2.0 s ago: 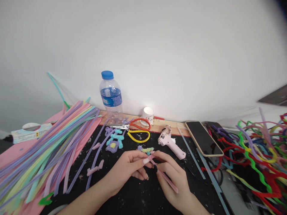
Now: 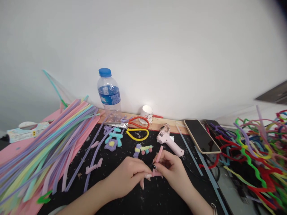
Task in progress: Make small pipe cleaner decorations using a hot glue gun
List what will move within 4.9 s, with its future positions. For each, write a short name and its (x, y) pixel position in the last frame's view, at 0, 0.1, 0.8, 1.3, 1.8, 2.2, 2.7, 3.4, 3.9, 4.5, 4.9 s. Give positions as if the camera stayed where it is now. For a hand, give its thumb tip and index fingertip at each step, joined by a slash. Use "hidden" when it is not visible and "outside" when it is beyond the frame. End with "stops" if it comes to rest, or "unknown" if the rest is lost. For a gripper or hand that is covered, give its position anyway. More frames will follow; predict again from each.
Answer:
pink pipe cleaner: (156, 167) (155, 168) (156, 166) (156, 167) (156, 165) (157, 159) (155, 157) (151, 159) (148, 156) (150, 159) (149, 159)
left hand: (151, 171)/(153, 183) (151, 172)/(152, 185) (150, 169)/(152, 177) (149, 171)/(149, 181) (150, 168)/(152, 177) (146, 155)/(151, 158) (148, 163)/(151, 160) (151, 162)/(151, 165) (148, 159)/(149, 161) (149, 163)/(150, 170) (147, 163)/(150, 171)
right hand: (153, 164)/(155, 165) (152, 164)/(156, 165) (154, 157)/(159, 163) (152, 160)/(158, 164) (154, 158)/(158, 163) (159, 155)/(160, 160) (158, 155)/(158, 160) (156, 157)/(156, 166) (153, 158)/(153, 155) (151, 159)/(156, 166) (151, 160)/(157, 167)

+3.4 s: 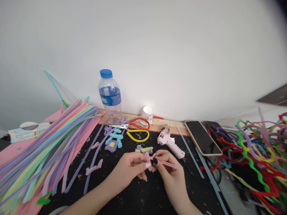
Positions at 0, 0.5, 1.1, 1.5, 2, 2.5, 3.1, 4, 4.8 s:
pink pipe cleaner: (152, 161) (148, 157) (150, 160) (150, 161) (150, 157) (150, 158) (146, 150) (143, 148) (143, 150)
pale pink hot glue gun: (169, 142) (169, 142) (169, 142) (169, 142) (169, 142) (169, 142) (169, 141) (166, 152) (165, 153)
left hand: (152, 164)/(152, 166) (149, 161)/(150, 163) (150, 165)/(150, 172) (148, 165)/(151, 173) (149, 161)/(152, 160) (147, 155)/(147, 166) (140, 147)/(142, 154) (139, 146)/(138, 154) (139, 147)/(139, 156)
right hand: (157, 158)/(157, 167) (154, 160)/(154, 157) (152, 160)/(157, 168) (152, 162)/(157, 169) (155, 157)/(155, 162) (158, 167)/(153, 166) (171, 149)/(170, 139) (163, 161)/(162, 152) (161, 160)/(156, 152)

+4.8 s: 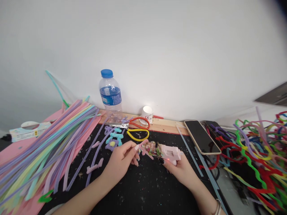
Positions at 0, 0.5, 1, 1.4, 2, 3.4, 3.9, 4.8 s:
pink pipe cleaner: (143, 149) (143, 149) (144, 149) (146, 149) (152, 162) (156, 167) stops
pale pink hot glue gun: (165, 152) (165, 152) (165, 151) (172, 138) (168, 143) stops
left hand: (140, 146)/(139, 155) (140, 147)/(140, 156) (140, 149)/(140, 158) (141, 147)/(141, 155) (148, 154)/(146, 164) (147, 174)/(146, 186) (149, 172)/(149, 178) (148, 156)/(144, 172)
right hand: (161, 159)/(156, 151) (161, 159)/(156, 153) (162, 158)/(160, 158) (172, 147)/(170, 139) (155, 169)/(156, 166) (153, 162)/(156, 168) (156, 158)/(160, 164) (157, 170)/(153, 171)

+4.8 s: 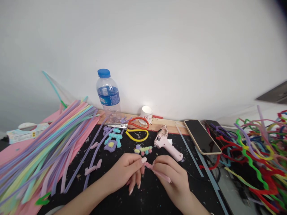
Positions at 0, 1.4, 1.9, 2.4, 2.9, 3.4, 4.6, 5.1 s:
pink pipe cleaner: (154, 169) (151, 163) (147, 155) (146, 152) (142, 149) (141, 149) (145, 151) (149, 159)
pale pink hot glue gun: (167, 144) (167, 144) (164, 141) (168, 138) (167, 153) (163, 156) (168, 143) (167, 144)
left hand: (147, 157)/(143, 173) (146, 154)/(147, 163) (143, 150)/(144, 158) (141, 149)/(140, 157) (138, 145)/(137, 154) (139, 146)/(137, 157) (140, 149)/(139, 158) (144, 152)/(142, 162)
right hand: (156, 171)/(151, 172) (157, 168)/(150, 166) (163, 155)/(159, 148) (170, 145)/(170, 138) (162, 161)/(163, 160) (160, 165)/(162, 164) (169, 151)/(166, 142) (157, 162)/(159, 156)

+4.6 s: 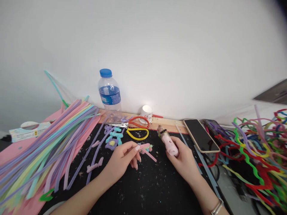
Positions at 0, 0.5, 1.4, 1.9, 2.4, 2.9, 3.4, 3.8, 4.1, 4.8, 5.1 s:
pink pipe cleaner: (145, 149) (150, 157) (151, 160) (153, 162) (156, 165) (156, 169) (156, 163) (159, 159) (153, 163) (151, 159) (151, 158)
left hand: (141, 147)/(139, 156) (145, 150)/(143, 160) (148, 154)/(145, 166) (148, 161)/(145, 172) (147, 167)/(146, 180) (147, 170)/(149, 182) (148, 162)/(147, 178) (146, 156)/(146, 169) (147, 155)/(145, 170) stops
right hand: (169, 149)/(166, 140) (157, 159)/(159, 154) (153, 166)/(155, 168) (158, 164)/(156, 169) (157, 159)/(159, 167) (155, 160)/(158, 167) (159, 157)/(162, 167) (163, 156)/(163, 163) (156, 167)/(151, 167) stops

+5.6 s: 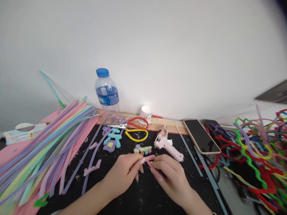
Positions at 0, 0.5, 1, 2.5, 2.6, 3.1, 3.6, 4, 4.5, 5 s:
pink pipe cleaner: (149, 159) (144, 152) (143, 151) (143, 154) (143, 154) (143, 152) (144, 153) (146, 160) (150, 164) (151, 169)
pale pink hot glue gun: (167, 144) (166, 144) (171, 139) (164, 153) (164, 153) (164, 151) (164, 144) stops
left hand: (143, 158)/(142, 172) (138, 149)/(138, 159) (138, 148)/(137, 158) (138, 148)/(137, 158) (139, 148)/(137, 158) (139, 148)/(137, 158) (140, 148)/(137, 158) (144, 155)/(140, 166) (146, 163)/(142, 175) (145, 170)/(142, 182)
right hand: (154, 169)/(149, 170) (165, 149)/(168, 137) (170, 148)/(167, 142) (161, 160)/(160, 161) (161, 159)/(160, 161) (162, 157)/(162, 162) (166, 150)/(167, 136) (150, 171)/(150, 172) (157, 170)/(152, 174) (158, 165)/(157, 172)

